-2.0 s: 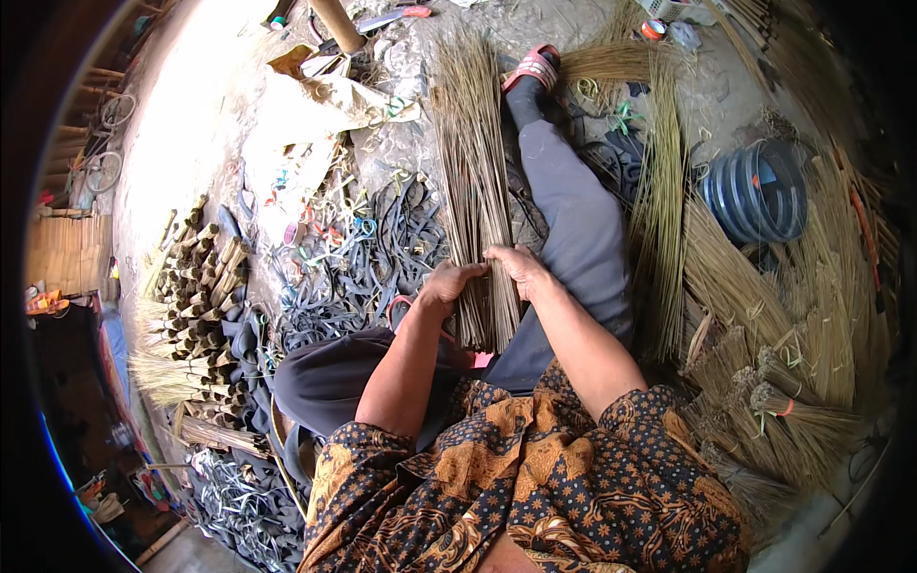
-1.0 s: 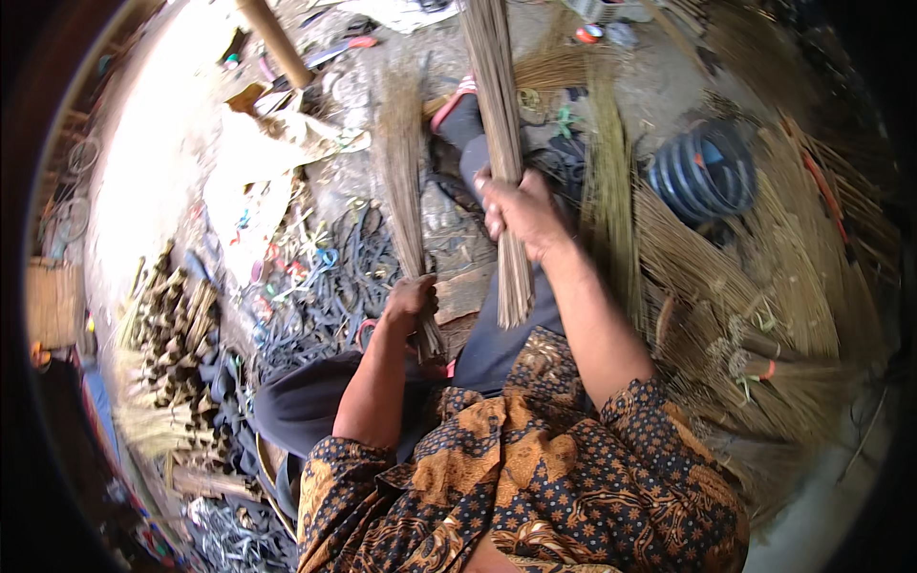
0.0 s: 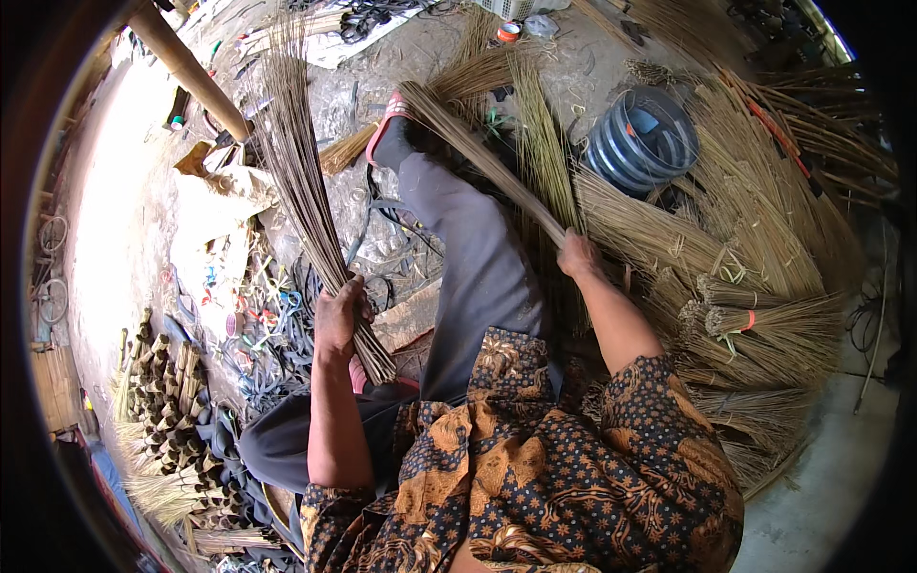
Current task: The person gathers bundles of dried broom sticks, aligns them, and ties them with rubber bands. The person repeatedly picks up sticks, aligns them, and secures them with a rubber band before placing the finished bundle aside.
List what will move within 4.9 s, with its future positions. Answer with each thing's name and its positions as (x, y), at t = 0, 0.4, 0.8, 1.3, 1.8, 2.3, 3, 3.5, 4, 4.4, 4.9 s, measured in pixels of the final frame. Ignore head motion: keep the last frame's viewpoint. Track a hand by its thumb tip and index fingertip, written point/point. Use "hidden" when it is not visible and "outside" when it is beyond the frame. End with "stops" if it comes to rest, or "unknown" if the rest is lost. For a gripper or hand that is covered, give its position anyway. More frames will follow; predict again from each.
bundle of dried broom sticks: (311, 215) (332, 203) (404, 146) (361, 207) (361, 179) (351, 196) (269, 201) (387, 158) (363, 198) (412, 181) (404, 145)
left hand: (358, 278)/(358, 284) (377, 284)/(376, 288) (424, 292)/(406, 265) (416, 279)/(411, 267) (410, 268)/(403, 262) (402, 265)/(400, 254) (346, 262)/(340, 269) (414, 265)/(404, 245) (420, 280)/(412, 259) (438, 284)/(431, 272) (426, 280)/(412, 270)
right hand: (561, 251)/(572, 242) (519, 223)/(551, 198) (343, 170)/(342, 170) (341, 261)/(335, 253) (375, 233)/(381, 233) (394, 235)/(392, 244) (559, 211)/(574, 201) (324, 192)/(326, 188) (364, 268)/(354, 256) (376, 260)/(372, 249) (362, 211)/(356, 208)

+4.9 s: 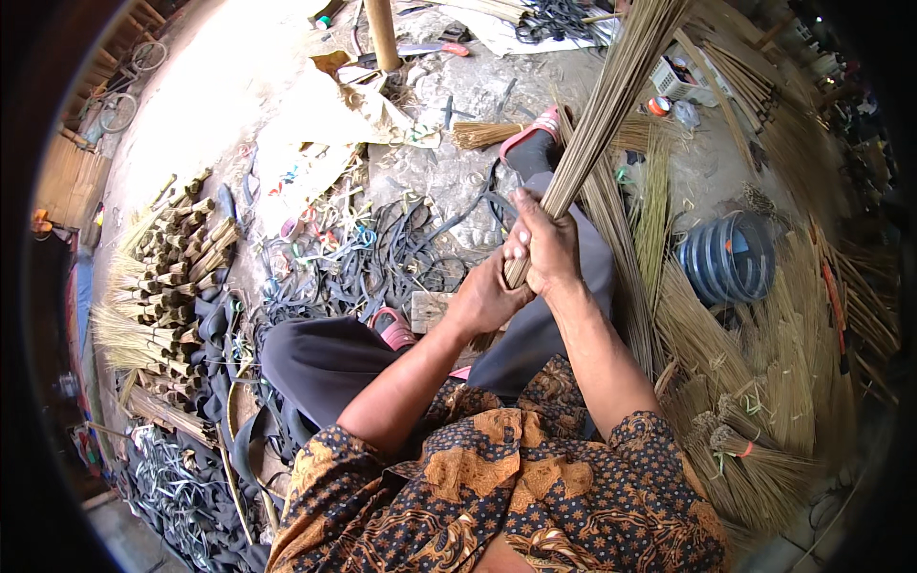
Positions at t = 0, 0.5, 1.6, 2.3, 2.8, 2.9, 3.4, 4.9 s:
bundle of dried broom sticks: (576, 165) (549, 132) (352, 148) (348, 136) (357, 128) (359, 127) (386, 114) (450, 115)
dark rubber strip: hidden hidden (437, 203) (437, 203) (437, 203) (441, 197) (425, 207) (246, 234)
left hand: (528, 285)/(517, 271) (501, 275)/(482, 257) (366, 206)/(350, 209) (365, 202)/(347, 207) (363, 202)/(348, 199) (363, 202)/(349, 198) (366, 198)/(348, 194) (392, 205)/(379, 207)
right hand: (521, 198)/(510, 192) (488, 177)/(474, 194) (463, 270)/(465, 275) (507, 254)/(511, 256) (470, 234)/(467, 227) (470, 235)/(469, 231) (481, 241)/(477, 241) (455, 241)/(449, 238)

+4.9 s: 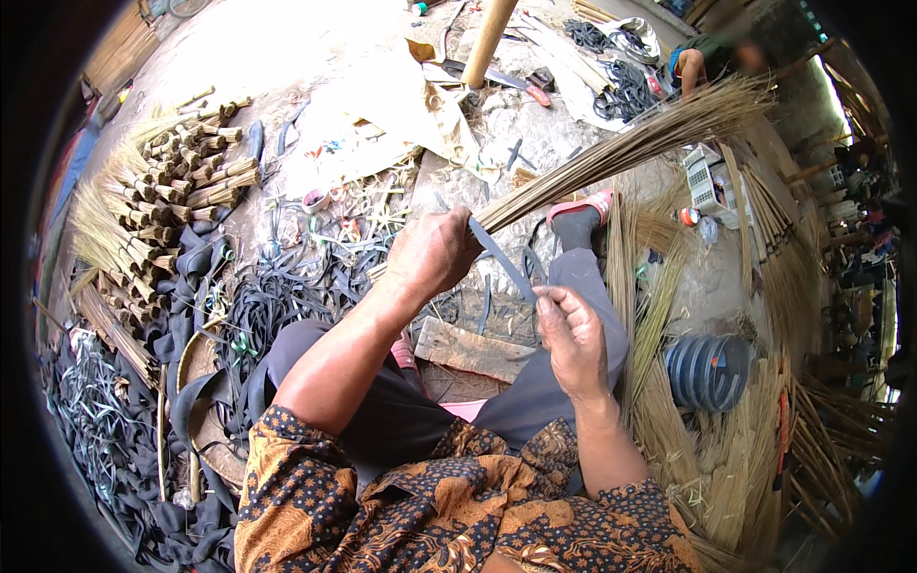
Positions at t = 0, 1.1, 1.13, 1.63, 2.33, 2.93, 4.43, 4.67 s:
bundle of dried broom sticks: (566, 179) (608, 233) (609, 233) (589, 198) (649, 300) (613, 243) (592, 244) (585, 254)
dark rubber strip: (502, 258) (530, 271) (529, 269) (520, 285) (670, 369) (538, 282) (529, 286) (512, 286)
left hand: (476, 236)/(459, 232) (509, 289)/(493, 288) (506, 288)/(493, 286) (501, 258)/(482, 253) (541, 389)/(528, 381) (500, 285)/(487, 279) (506, 302)/(488, 289) (492, 291)/(482, 279)
right hand: (541, 301)/(530, 294) (509, 257)/(513, 261) (507, 257)/(510, 263) (510, 303)/(501, 308) (534, 305)/(539, 294) (503, 260)/(502, 273) (535, 269)/(526, 279) (519, 250)/(504, 275)

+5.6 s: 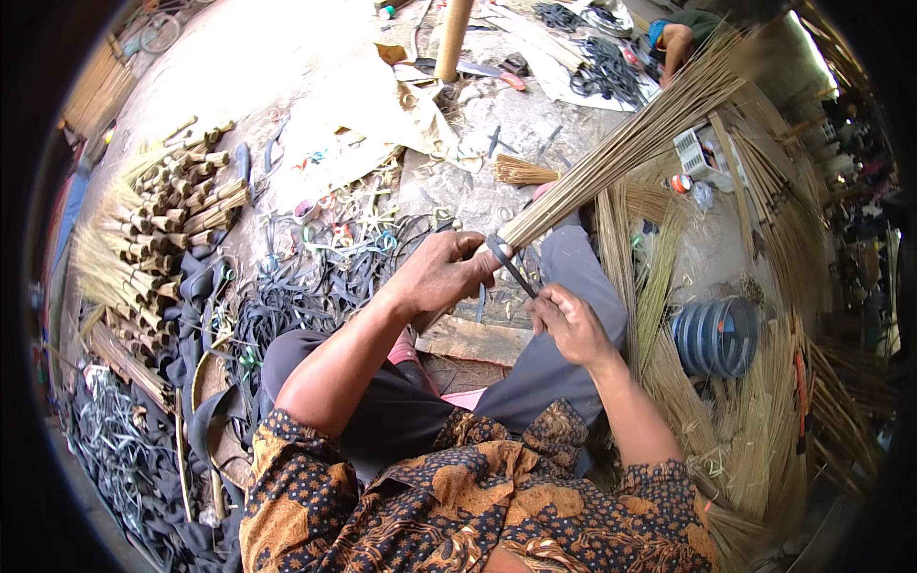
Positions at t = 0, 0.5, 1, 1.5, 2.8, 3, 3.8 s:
bundle of dried broom sticks: (580, 183) (591, 221) (577, 214) (537, 152) (453, 127) (425, 109) (418, 239)
dark rubber strip: (504, 259) (506, 269) (497, 261) (494, 219) (491, 308) (494, 299) hidden
left hand: (507, 255)/(485, 277) (511, 286)/(488, 275) (502, 280)/(485, 262) (502, 226)/(501, 222) (499, 217)/(498, 226) (507, 206)/(494, 212) (479, 280)/(470, 300)
right hand: (535, 302)/(528, 310) (534, 294)/(536, 278) (515, 266)/(524, 263) (505, 251)/(522, 246) (473, 365)/(474, 367) (472, 351)/(476, 342) (574, 311)/(572, 303)

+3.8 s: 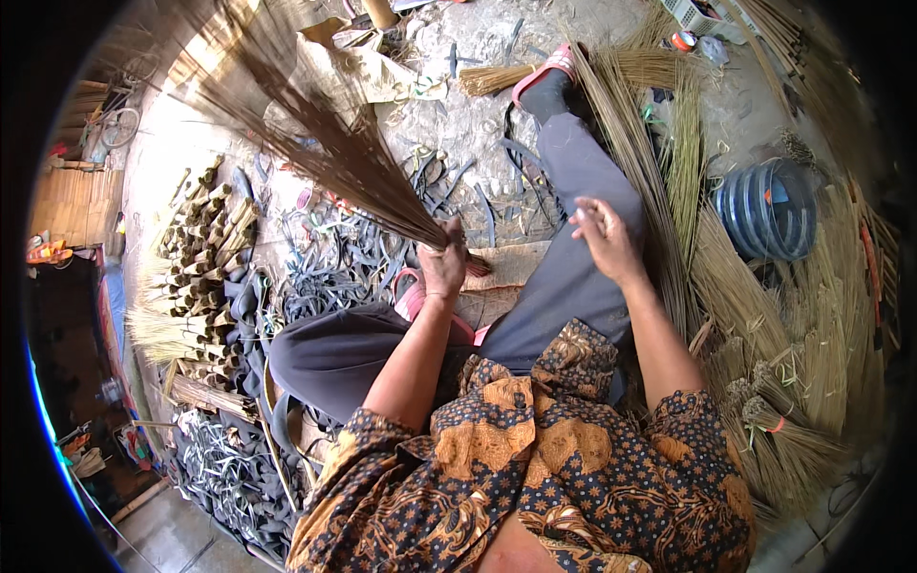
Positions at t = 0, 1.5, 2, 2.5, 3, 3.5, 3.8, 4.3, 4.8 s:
bundle of dried broom sticks: (642, 179) (642, 179) (658, 201) (645, 196) (642, 197) (644, 202) (638, 202) (659, 189) (771, 167)
left hand: (457, 209)/(454, 233) (308, 193)/(309, 195) (297, 209)/(301, 212) (296, 212)/(301, 216) (297, 212)/(301, 216) (301, 207)/(305, 211) (299, 208)/(305, 212) (301, 205)/(307, 208) (334, 166)/(339, 157)
right hand: (576, 212)/(576, 202) (703, 243)/(710, 243) (632, 246)/(676, 225) (639, 236)/(660, 230) (647, 235)/(651, 239) (646, 240)/(653, 242) (652, 238)/(649, 246) (654, 236)/(663, 236) (733, 161)/(733, 162)

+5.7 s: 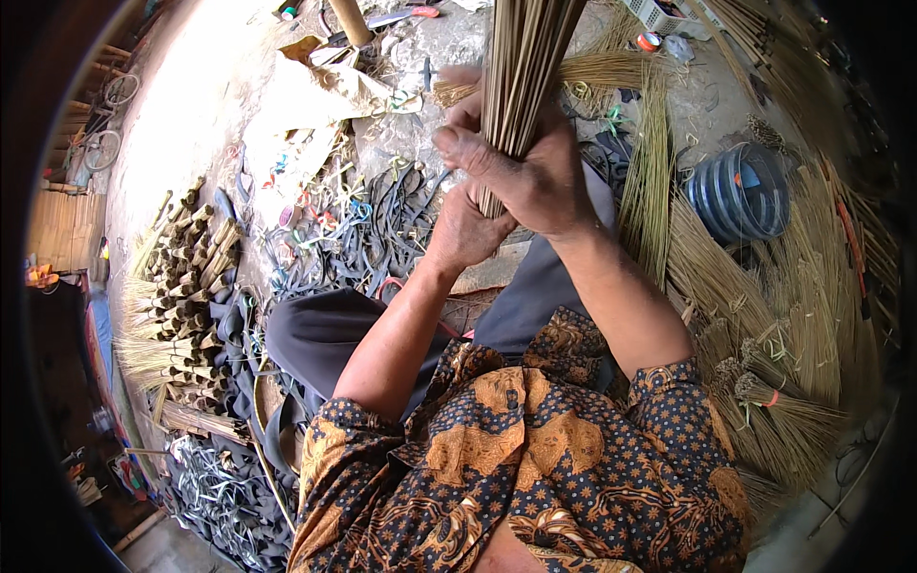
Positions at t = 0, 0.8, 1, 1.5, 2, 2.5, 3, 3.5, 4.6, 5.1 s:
bundle of dried broom sticks: (510, 107) (494, 136) (494, 140) (548, 106) (521, 87) (505, 96) (528, 95) (554, 109) (279, 140) (287, 143)
left hand: (523, 207)/(513, 191) (505, 233)/(508, 225) (509, 239)/(508, 229) (543, 261)/(533, 256) (534, 235)/(517, 234) (527, 259)/(520, 264) (524, 253)/(513, 257) (517, 250)/(509, 240) (302, 186)/(289, 187) (301, 186)/(288, 188)
right hand: (449, 129)/(453, 120) (446, 197)/(462, 210) (453, 198)/(456, 198) (487, 164)/(472, 144) (469, 145)/(462, 145) (462, 160)/(458, 164) (480, 156)/(477, 161) (499, 153)/(499, 170) (446, 207)/(449, 212) (440, 190)/(443, 194)

